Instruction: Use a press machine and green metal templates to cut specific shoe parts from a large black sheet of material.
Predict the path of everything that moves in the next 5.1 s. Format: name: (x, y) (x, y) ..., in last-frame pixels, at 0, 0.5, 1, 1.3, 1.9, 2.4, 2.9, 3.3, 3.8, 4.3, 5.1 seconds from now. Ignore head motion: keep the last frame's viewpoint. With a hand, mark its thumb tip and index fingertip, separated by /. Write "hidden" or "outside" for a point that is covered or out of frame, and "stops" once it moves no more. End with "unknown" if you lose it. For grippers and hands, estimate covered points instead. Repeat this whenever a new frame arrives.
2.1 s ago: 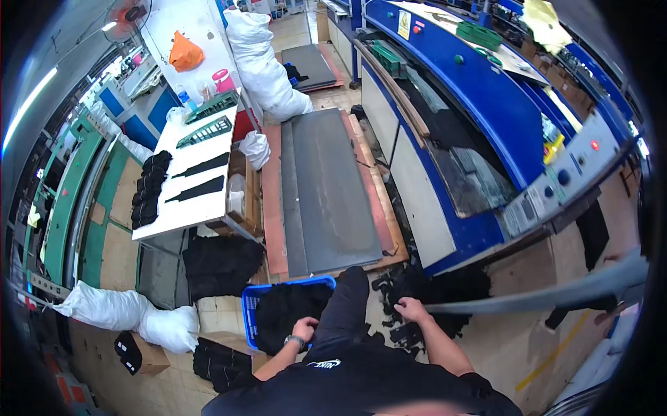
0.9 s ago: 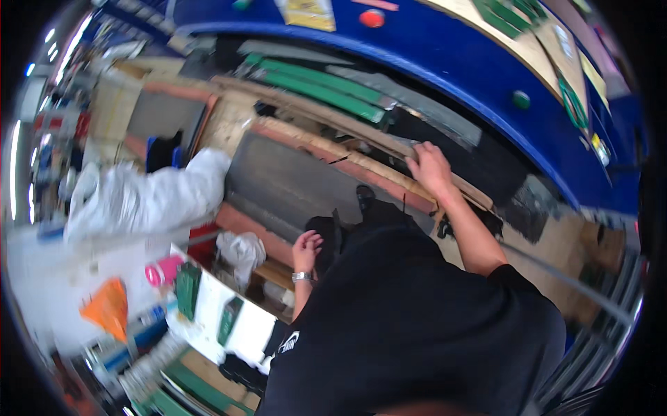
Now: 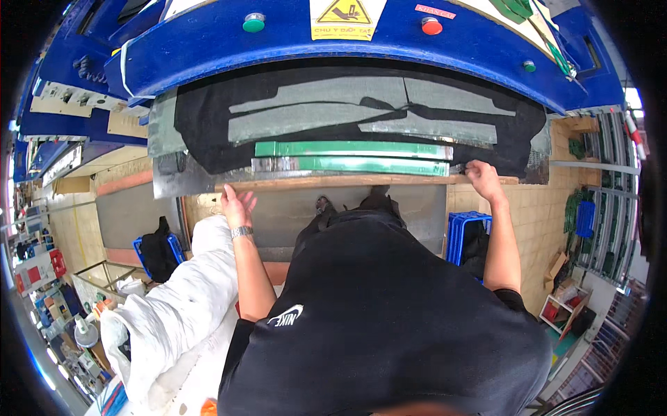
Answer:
sliding press tray with wooden handle: (349, 135) (353, 170) stops
large black sheet of material: (360, 99) (373, 107) (342, 112) (339, 110) (337, 105) (340, 109) (344, 116) (356, 125) (377, 133) (426, 128) (391, 129)
left hand: (225, 183)/(230, 186) (226, 209)/(231, 213) (178, 168)/(180, 181) (200, 149)/(189, 174) (192, 160)/(184, 176) (184, 164)/(178, 172) (179, 186)/(173, 194) (182, 196)/(175, 206) (285, 143)/(281, 127) (367, 145)/(367, 138) (375, 147)/(370, 144)
right hand: (469, 173)/(468, 166) (490, 140)/(488, 139) (524, 126)/(519, 128) (519, 132)/(518, 138) (510, 133)/(510, 139) (509, 132)/(509, 141) (512, 153)/(513, 163) (514, 166)/(514, 177) (511, 167)/(513, 177) (524, 164)/(527, 177) (540, 150)/(546, 152)

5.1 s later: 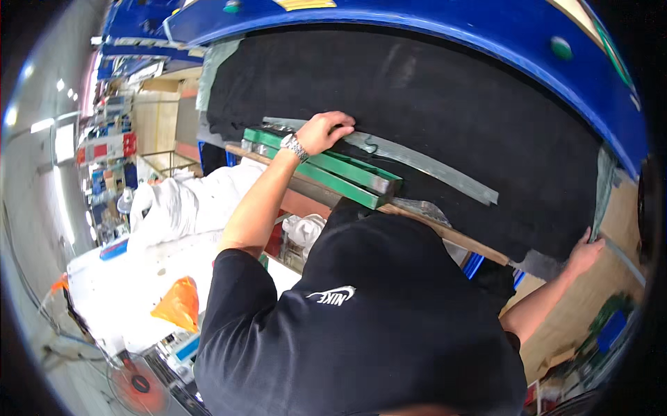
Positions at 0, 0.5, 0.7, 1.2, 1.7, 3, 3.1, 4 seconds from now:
large black sheet of material: (412, 114) (382, 96) (378, 93) (355, 96) stops
green metal cutting template: (328, 159) (328, 159) (315, 152) (325, 152) (318, 95) stops
left hand: (350, 129)/(351, 124) (248, 103)/(245, 101) (227, 111)/(215, 108) (227, 111)/(217, 116) (229, 102)/(231, 97) (249, 106)/(244, 102) (249, 106)/(243, 101) (273, 143)/(275, 129)
right hand: (591, 227)/(597, 236) (350, 165)/(358, 155) (344, 170)/(355, 164) (351, 173)/(357, 168) (331, 116)/(329, 109) (372, 126)/(389, 89) (372, 127)/(390, 90) (354, 202)/(360, 169)

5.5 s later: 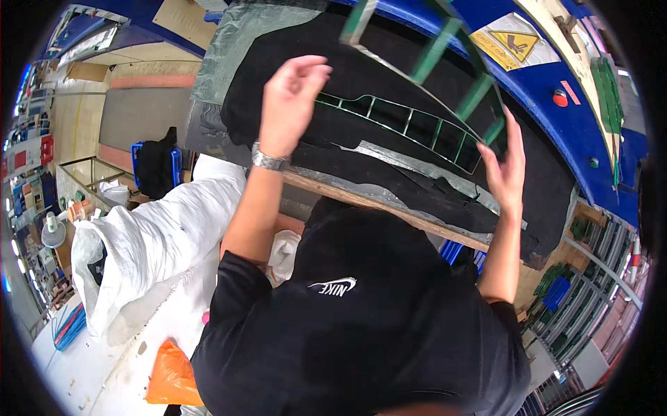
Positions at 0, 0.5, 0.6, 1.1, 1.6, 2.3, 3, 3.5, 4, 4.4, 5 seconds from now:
sliding press tray with wooden handle: (396, 154) (396, 154) (396, 154) (396, 154) (396, 154) (396, 154) (396, 154) (412, 121) (420, 104) (429, 105) (400, 145)
green metal cutting template: (396, 120) (396, 120) (396, 120) (396, 120) (396, 120) (396, 120) (396, 120) hidden hidden hidden (379, 123)
green metal cutting template: (443, 62) (398, 81) (398, 83) (400, 85) (405, 88) (407, 87) (400, 92) stops
left hand: (322, 71)/(324, 60) (288, 85)/(285, 80) (293, 83)/(289, 77) (302, 76)/(293, 75) (298, 70)/(294, 70) (298, 68)/(294, 69) (351, 154)/(349, 138) (372, 151)/(372, 136) (386, 133)/(384, 116) (384, 128)/(383, 112) (281, 112)/(264, 88)
right hand: (481, 144)/(502, 106) (429, 107)/(428, 77) (426, 108)/(426, 77) (482, 124)/(489, 116) (482, 141)/(482, 138) (480, 142)/(481, 139) (479, 134)/(486, 126) (406, 59)/(409, 61) (447, 167)/(461, 161) (446, 162)/(459, 158) (403, 149)/(413, 139)

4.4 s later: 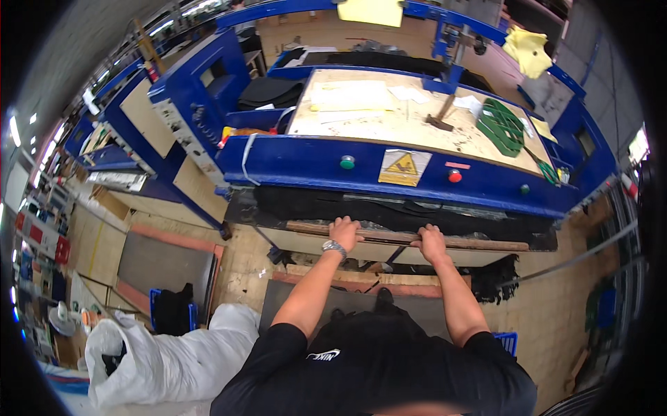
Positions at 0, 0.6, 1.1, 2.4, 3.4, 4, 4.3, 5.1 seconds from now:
sliding press tray with wooden handle: (394, 220) (356, 244) stops
green metal cutting template: hidden (354, 230) (341, 223) (381, 283) stops
green metal cutting template: (359, 205) (359, 205) (359, 205) (359, 205) (346, 207) (399, 258) (393, 246) (393, 246)
long black cut shoe part: hidden hidden hidden (314, 210) (273, 237) stops
long black cut shoe part: hidden hidden hidden hidden hidden (361, 227) (365, 204) (291, 260)
left hand: (362, 239)/(358, 230) (291, 241)/(278, 225) (308, 253)/(296, 247) (341, 258)/(340, 248) (278, 252)/(277, 248) (316, 217)/(310, 215) (353, 200)/(352, 191) (244, 296)/(245, 300)
right hand: (414, 245)/(421, 237) (376, 244)/(380, 234) (387, 251)/(398, 249) (298, 158)/(298, 154) (346, 220)/(334, 192) (384, 269)/(370, 243) (364, 225)/(366, 191) (337, 200)/(338, 200)

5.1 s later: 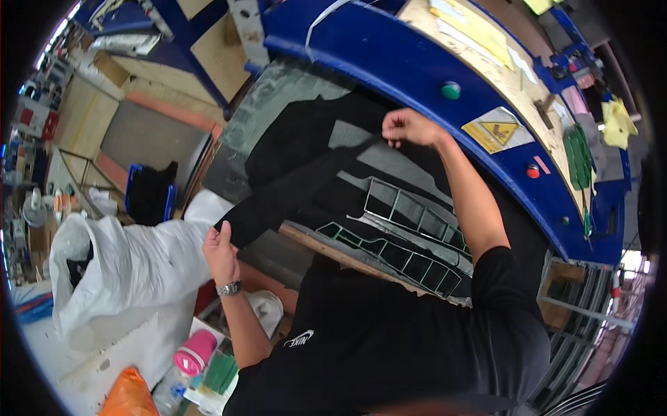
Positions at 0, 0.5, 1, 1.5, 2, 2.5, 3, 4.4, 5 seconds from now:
long black cut shoe part: (297, 156) (297, 156) (278, 170) (236, 234) (348, 391) (407, 394) outside (349, 411) (345, 410)
long black cut shoe part: (297, 187) (287, 189) (293, 175) (249, 189) (280, 282) (360, 358) outside (348, 406) (345, 410)
left hand: (225, 222)/(226, 227) (249, 253)/(248, 254) (253, 235)/(250, 229) (265, 190)/(267, 165) (305, 275)/(303, 221) (357, 323)/(359, 299) (348, 402)/(326, 376) (373, 381)/(372, 379) (379, 368)/(377, 365)
right hand: (382, 135)/(384, 136) (320, 111)/(327, 98) (317, 111)/(326, 103) (236, 139)/(228, 117) (226, 317)/(206, 299) (326, 415)/outside outside outside (322, 387)/(321, 387)

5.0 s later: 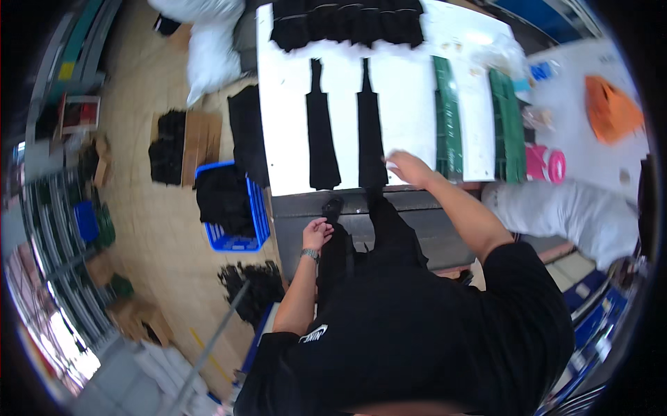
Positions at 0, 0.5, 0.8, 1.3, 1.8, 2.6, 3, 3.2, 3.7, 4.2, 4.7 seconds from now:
sliding press tray with wooden handle: (427, 340) (427, 340) (384, 361) (377, 344) (375, 348) (374, 358) stops
green metal cutting template: (429, 385) (429, 385) (429, 385) (429, 385) (410, 378) outside (372, 409) (362, 403) (342, 387) (348, 388) (344, 383)
left hand: (326, 218)/(327, 215) (338, 162)/(339, 163) (424, 218)/(419, 214) (429, 369)/(431, 370) (423, 373)/(413, 384) outside (381, 410)/(375, 404) (366, 406)/(362, 397) (392, 383)/(398, 385) (396, 373)/(400, 378) (397, 373)/(403, 376)
right hand: (393, 165)/(389, 157) (435, 357)/(434, 357) (351, 380)/(345, 381) (337, 368)/(327, 369) (334, 365)/(328, 368) outside (357, 399)/(362, 411) (337, 392)/(346, 408) (312, 385)/(319, 396) (307, 386)/(305, 400) (299, 376)/(289, 384)

